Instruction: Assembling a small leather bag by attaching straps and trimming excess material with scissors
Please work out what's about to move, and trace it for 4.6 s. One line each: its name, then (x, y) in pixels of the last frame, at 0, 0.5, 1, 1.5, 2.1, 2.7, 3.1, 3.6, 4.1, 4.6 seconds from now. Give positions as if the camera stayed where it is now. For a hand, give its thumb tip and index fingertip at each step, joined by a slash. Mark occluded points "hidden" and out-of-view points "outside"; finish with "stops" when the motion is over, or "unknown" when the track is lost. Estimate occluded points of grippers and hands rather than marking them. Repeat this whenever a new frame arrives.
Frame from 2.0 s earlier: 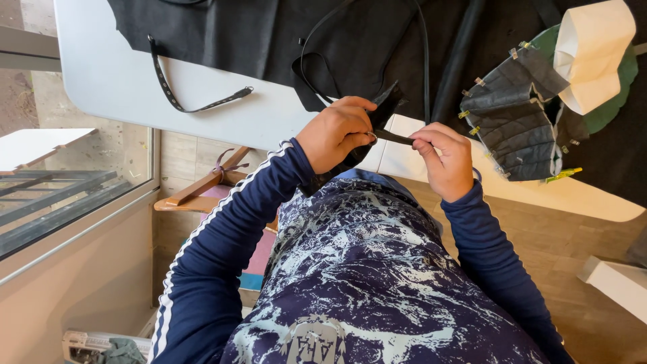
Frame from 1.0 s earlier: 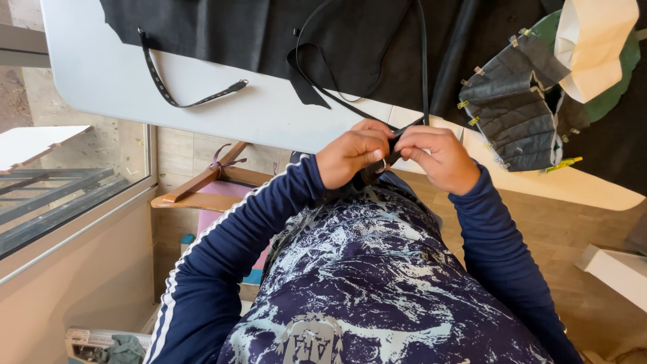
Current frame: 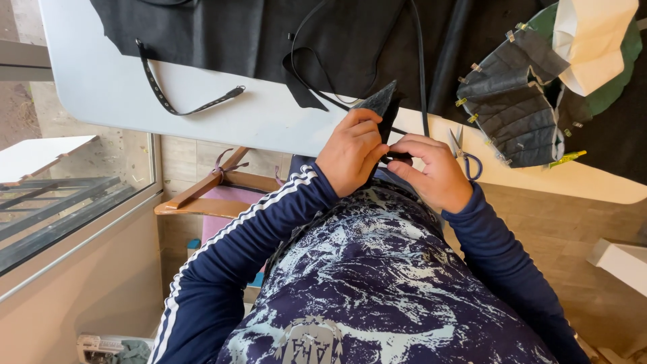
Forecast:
small black leather bag: (380, 113) (387, 119) (378, 129) (384, 132) (362, 121) (371, 125) (367, 120) (370, 127) (376, 132) (378, 130)
left hand: (390, 145)/(377, 150) (389, 162)/(385, 151) (380, 154)/(380, 150) (381, 154)/(390, 148) (363, 133)/(371, 130) (375, 144)/(380, 140) (370, 142)/(377, 136) (372, 156)/(381, 147) (376, 159)/(385, 150) (378, 155)/(380, 148)
right hand: (386, 162)/(386, 154) (389, 157)/(394, 153) (381, 160)/(387, 152) (407, 157)/(411, 168) (441, 130)/(429, 118) (387, 149)/(386, 147) (404, 138)/(402, 146) (402, 143)/(400, 148) (392, 151)/(392, 156) (380, 162)/(382, 159)

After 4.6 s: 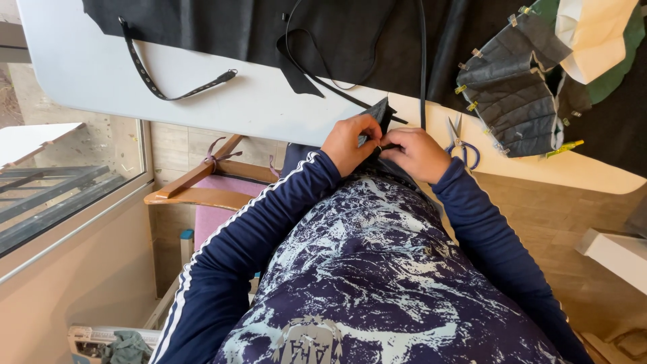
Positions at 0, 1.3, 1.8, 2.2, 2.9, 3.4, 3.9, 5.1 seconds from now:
small black leather bag: (377, 117) (384, 118) (389, 122) (382, 118) (374, 108) (349, 63) (252, 22) outside
long black leather strap: (423, 63) (426, 62) (424, 64) (424, 67) (420, 65) (421, 52) (364, 107) (409, 33)
left hand: (376, 143)/(379, 136) (385, 150)/(383, 139) (385, 149)/(372, 148) (380, 143)/(370, 143) (385, 145)/(377, 135) (371, 113)/(359, 112) (267, 45)/(263, 29) outside
right hand: (379, 151)/(381, 148) (383, 148)/(386, 144) (394, 142)/(395, 138) (405, 125)/(408, 136) (389, 133)/(389, 133) (418, 105)/(419, 95) (448, 180)/(428, 146) (553, 94)/(576, 53)

